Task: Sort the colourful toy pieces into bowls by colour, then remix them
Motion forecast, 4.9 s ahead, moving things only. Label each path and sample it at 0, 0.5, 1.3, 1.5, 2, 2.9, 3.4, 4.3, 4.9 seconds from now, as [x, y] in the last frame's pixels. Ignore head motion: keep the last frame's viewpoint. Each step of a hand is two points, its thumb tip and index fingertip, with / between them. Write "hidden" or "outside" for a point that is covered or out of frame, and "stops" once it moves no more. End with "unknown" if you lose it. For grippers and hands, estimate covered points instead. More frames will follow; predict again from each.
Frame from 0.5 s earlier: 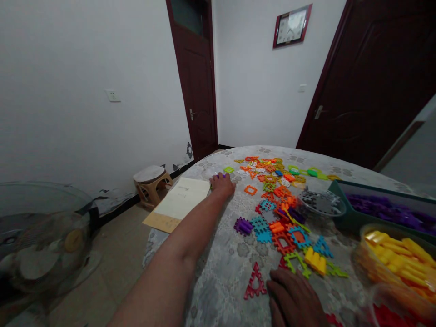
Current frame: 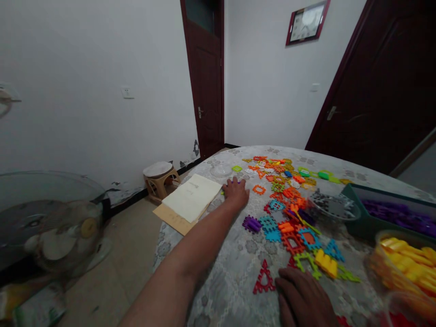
purple ridged block: [251, 223] [260, 259] [269, 278] [269, 278] [269, 278] [269, 278] [269, 278] [276, 285] [276, 284]
left hand: [248, 190]/[244, 184] [264, 226]/[269, 218] [257, 214]/[260, 210] [267, 243]/[264, 226] [278, 250]/[271, 229] [263, 239]/[267, 242] [255, 314]/[270, 247] [276, 291]/[288, 277] [272, 289]/[289, 275]
right hand: [284, 298]/[276, 283] [285, 296]/[275, 283] [277, 302]/[276, 274] [272, 305]/[274, 275] [273, 298]/[275, 277] [282, 289]/[276, 280] [286, 291]/[277, 278] [294, 302]/[276, 278] [294, 296]/[279, 273]

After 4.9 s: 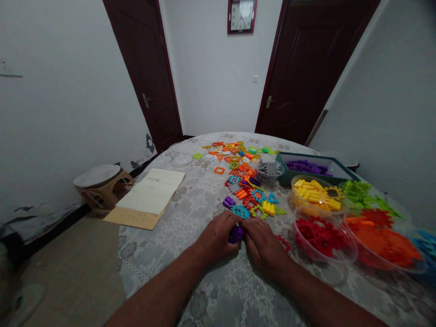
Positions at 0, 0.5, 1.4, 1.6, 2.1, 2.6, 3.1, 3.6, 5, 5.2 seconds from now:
purple ridged block: [236, 234] [236, 232] [236, 231] [237, 233] [237, 234] [237, 234] [237, 231] [231, 222] [225, 213] [225, 213]
red triangle piece: hidden hidden hidden hidden hidden hidden hidden [242, 232] [244, 221] [244, 220]
left hand: [235, 240]/[245, 225] [237, 241]/[245, 227] [236, 238]/[245, 225] [237, 238]/[246, 226] [238, 239]/[250, 223] [239, 240]/[249, 225] [240, 239]/[248, 226] [234, 229]/[239, 217] [229, 218]/[232, 209] [228, 219]/[232, 209]
right hand: [249, 237]/[238, 227] [247, 235]/[239, 233] [246, 236]/[238, 232] [246, 235]/[239, 234] [246, 234]/[239, 233] [246, 234]/[240, 233] [246, 235]/[238, 229] [248, 232]/[240, 228] [253, 226]/[248, 228] [253, 226]/[248, 229]

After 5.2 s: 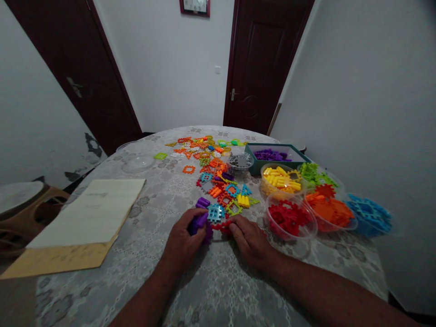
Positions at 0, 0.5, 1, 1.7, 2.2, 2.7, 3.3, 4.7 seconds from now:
purple ridged block: [199, 222] [193, 216] [195, 212] [248, 212] [247, 213] [252, 215] [261, 220] [258, 222]
red triangle piece: [221, 226] [220, 225] [255, 229] [289, 220] hidden hidden hidden hidden
flat purple square piece: [207, 233] [203, 230] [208, 226] [264, 228] [268, 225] [289, 165] hidden hidden
light blue toothed piece: hidden hidden [195, 243] [254, 246] [253, 243] [255, 245] [261, 254] [255, 250]
left hand: [204, 227]/[207, 214] [201, 220]/[201, 211] [207, 215]/[203, 206] [262, 221]/[251, 207] [260, 218]/[250, 206] [266, 219]/[258, 214] [273, 227]/[267, 221] [265, 234]/[264, 209]
right hand: [231, 227]/[227, 231] [231, 228]/[225, 228] [266, 215]/[257, 210] [287, 222]/[277, 213] [281, 229]/[270, 219] [298, 165]/[289, 160] [285, 215]/[269, 208] [289, 194]/[276, 188]

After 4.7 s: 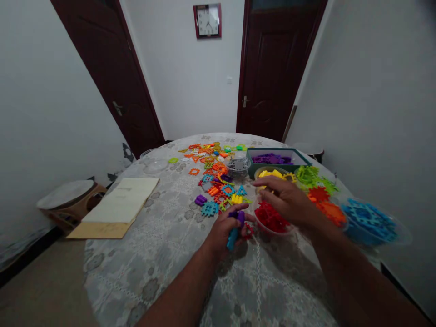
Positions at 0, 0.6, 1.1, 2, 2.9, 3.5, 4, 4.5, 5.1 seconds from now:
purple ridged block: [238, 216] [263, 220] hidden hidden hidden hidden hidden hidden hidden
light blue toothed piece: [232, 239] [232, 240] [227, 233] hidden [383, 197] [381, 203] [369, 211] hidden hidden
left hand: [241, 225]/[247, 207] [243, 213]/[251, 211] [222, 201]/[240, 207] unknown
right hand: [263, 192]/[253, 187] [265, 213]/[261, 216] [265, 183]/[259, 176] [234, 233]/[227, 221] [402, 203]/[394, 194] [397, 207]/[396, 205] [377, 214]/[375, 208] [387, 202]/[393, 202] [245, 248]/[237, 241]

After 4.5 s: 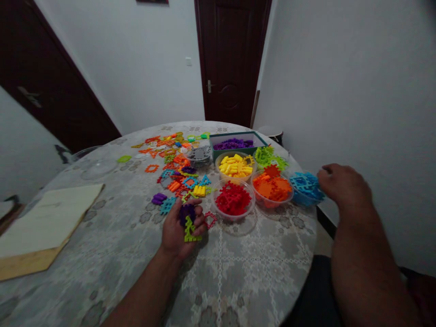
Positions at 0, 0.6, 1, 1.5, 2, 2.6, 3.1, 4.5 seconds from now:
lime green triangle piece: [190, 231] [193, 227] [203, 226] [271, 152] [269, 147] hidden hidden hidden
dark purple gear piece: [187, 213] [189, 218] [197, 221] [203, 217] [206, 209] [206, 209] hidden hidden
left hand: [184, 200]/[198, 203] [184, 201]/[201, 205] [193, 201]/[205, 207] [202, 212]/[203, 204] [208, 212]/[203, 203] [210, 214]/[206, 200] [176, 202]/[177, 197] [185, 207]/[167, 188]
right hand: [319, 171]/[324, 170] [204, 241]/[196, 237] [212, 238]/[205, 233] [277, 156]/[276, 157] [271, 152]/[270, 151] [210, 211]/[209, 210] unknown

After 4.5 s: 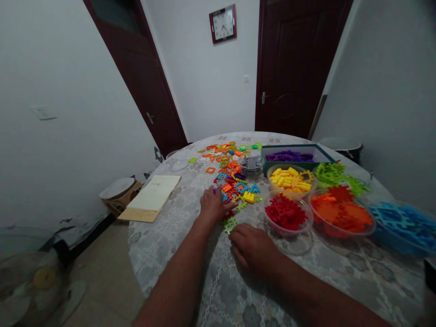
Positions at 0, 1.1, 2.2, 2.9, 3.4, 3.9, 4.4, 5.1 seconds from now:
yellow ridged block: [249, 197] hidden [241, 216] [240, 217] [232, 210] [222, 202] [237, 214] [234, 211]
left hand: [235, 205]/[222, 186] [254, 208]/[248, 195] [247, 208]/[238, 194] [245, 208]/[238, 197] [242, 212]/[241, 198] [222, 192]/[219, 191] [212, 194]/[213, 194] [230, 202]/[228, 200]
right hand: [238, 248]/[234, 248] [235, 244]/[229, 241] [241, 237]/[238, 231] [245, 237]/[236, 224] [245, 235]/[238, 226] [246, 233]/[238, 227] [240, 230]/[237, 227] [241, 229]/[240, 227]

